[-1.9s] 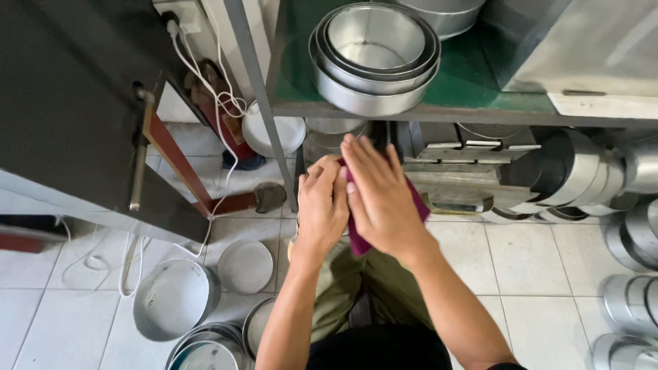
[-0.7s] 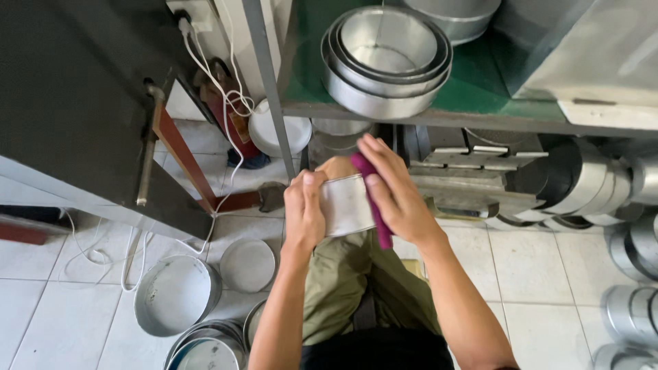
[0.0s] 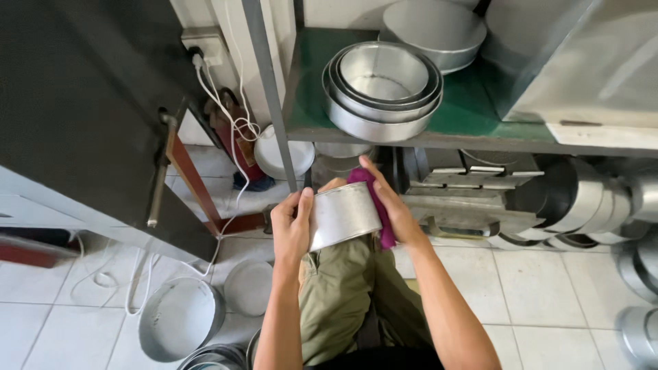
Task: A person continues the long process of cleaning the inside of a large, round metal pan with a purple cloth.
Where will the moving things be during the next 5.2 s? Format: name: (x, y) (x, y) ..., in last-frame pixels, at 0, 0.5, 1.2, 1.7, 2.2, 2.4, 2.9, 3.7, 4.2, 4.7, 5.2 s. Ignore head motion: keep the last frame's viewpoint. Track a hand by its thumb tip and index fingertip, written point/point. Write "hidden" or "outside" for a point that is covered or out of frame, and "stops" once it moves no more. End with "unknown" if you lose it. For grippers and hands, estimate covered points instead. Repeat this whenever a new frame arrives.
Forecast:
small deep round metal pan: (343, 215) (339, 220) (346, 213) (342, 219) (352, 230) (355, 245) (352, 245) (351, 244) (352, 246) (361, 250) (358, 248)
purple cloth: (377, 206) (377, 212) (382, 208) (363, 223) (409, 220) (412, 228) (362, 232) (353, 221) (345, 237) (378, 251) (332, 257)
left hand: (307, 190)/(307, 219) (297, 194)/(302, 215) (335, 196)/(324, 200) (355, 215)/(328, 215) (308, 233)/(307, 200) (315, 246)/(315, 216) (323, 249)/(321, 215) (317, 250)/(317, 218) (315, 252)/(317, 219) (331, 255)/(331, 222) (323, 248)/(324, 216)
right hand: (373, 182)/(360, 159) (372, 191)/(355, 170) (387, 180)/(370, 163) (355, 217)/(352, 181) (423, 205)/(419, 194) (427, 216)/(423, 213) (357, 235)/(360, 243) (363, 244)/(327, 230) (358, 263)/(327, 262) (379, 249)/(373, 247) (335, 266)/(333, 270)

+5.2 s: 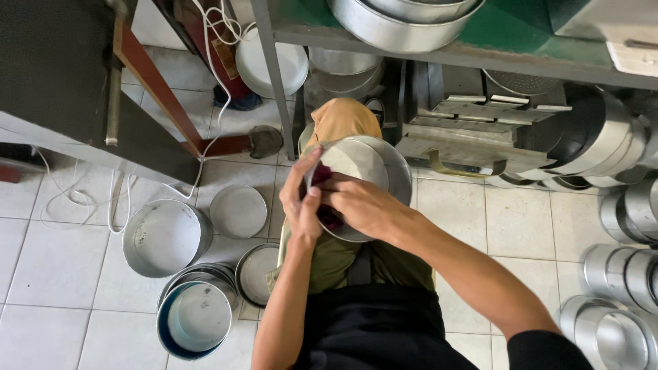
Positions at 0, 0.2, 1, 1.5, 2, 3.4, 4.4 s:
purple cloth: (326, 195) (321, 185) (357, 209) (341, 184) (366, 177) (333, 188) (339, 170)
right hand: (329, 206)/(327, 210) (321, 190)/(312, 182) (362, 217)/(360, 223) (347, 200)/(324, 198) (370, 181)/(356, 164) (341, 206)/(321, 206) (338, 196)/(329, 188)

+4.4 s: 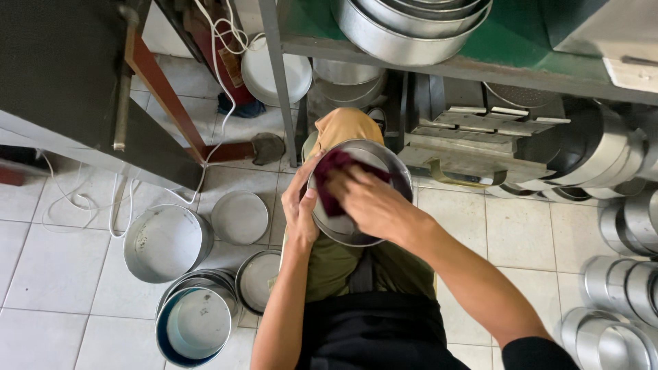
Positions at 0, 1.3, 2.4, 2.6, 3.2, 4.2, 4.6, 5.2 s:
purple cloth: (342, 178) (329, 198) (337, 186) (353, 191) (323, 185) (349, 180) (344, 213) (375, 180)
right hand: (341, 203)/(332, 195) (338, 208)/(321, 209) (355, 193)/(334, 181) (364, 197)/(356, 171) (321, 197)/(326, 179) (364, 190)/(355, 181) (368, 236)/(350, 224) (372, 201)/(378, 202)

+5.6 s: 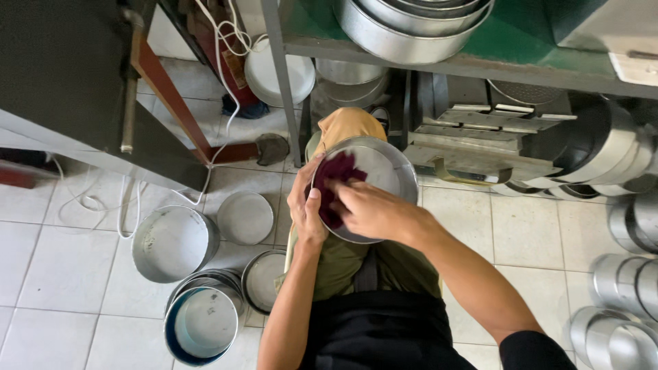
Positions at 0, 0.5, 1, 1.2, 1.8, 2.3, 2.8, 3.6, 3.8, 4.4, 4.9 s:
small deep round metal pan: (365, 189) (365, 194) (364, 192) (361, 191) (363, 193) (362, 192) (364, 196) (351, 270) stops
purple cloth: (335, 185) (356, 200) (353, 189) (354, 187) (364, 196) (371, 204) (369, 173) (379, 180) (395, 134) (434, 129) (424, 115)
left hand: (312, 192)/(321, 157) (322, 194)/(328, 158) (315, 193)/(323, 159) (316, 192)/(323, 159) (317, 193)/(325, 160) (316, 192)/(323, 159) (316, 190)/(323, 158) (356, 203)/(339, 147) (350, 136)/(347, 119) (381, 107)/(364, 89) (394, 109)/(387, 105)
right hand: (332, 212)/(337, 208) (366, 221)/(350, 217) (354, 192)/(350, 177) (360, 200)/(361, 191) (358, 218)/(357, 208) (383, 179)/(378, 162) (396, 177)/(390, 138) (409, 155)/(408, 121) (431, 126)/(438, 89) (475, 110)/(483, 83) (470, 111)/(484, 85)

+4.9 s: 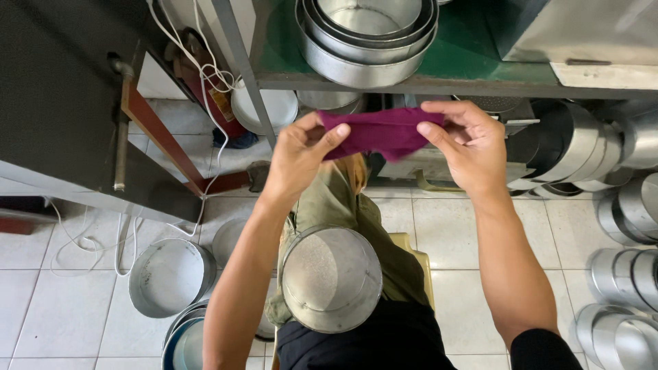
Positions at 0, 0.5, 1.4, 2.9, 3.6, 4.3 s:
purple cloth: (379, 133) (386, 126) (391, 129) (380, 144) (389, 142) (361, 153)
left hand: (350, 130)/(346, 126) (343, 124)/(333, 115) (347, 129)/(337, 121) (321, 119)/(330, 114) (366, 177)/(360, 125) (323, 150)/(317, 144)
right hand: (419, 126)/(427, 103) (434, 119)/(450, 78) (446, 113)/(470, 82) (436, 104)/(448, 93) (414, 163)/(420, 112) (391, 138)/(398, 116)

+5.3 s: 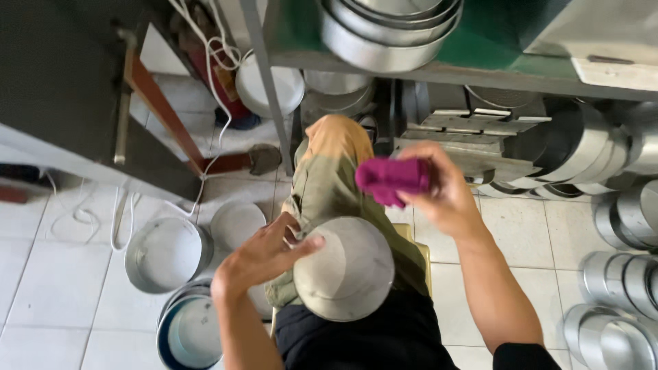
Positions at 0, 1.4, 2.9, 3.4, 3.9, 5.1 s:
small deep round metal pan: (343, 268) (331, 186) (339, 181) (340, 184) (343, 190) (341, 183)
purple cloth: (394, 179) (319, 198) (323, 173) (326, 168) (357, 179) (336, 158)
left hand: (321, 239)/(297, 233) (289, 184)/(295, 153) (304, 182)/(302, 147) (303, 181)/(303, 144) (319, 187)/(316, 146) (302, 183)/(306, 149)
right hand: (395, 195)/(401, 157) (308, 213)/(301, 211) (319, 209)/(312, 185) (323, 200)/(313, 177) (371, 188)/(371, 187) (338, 179)/(326, 163)

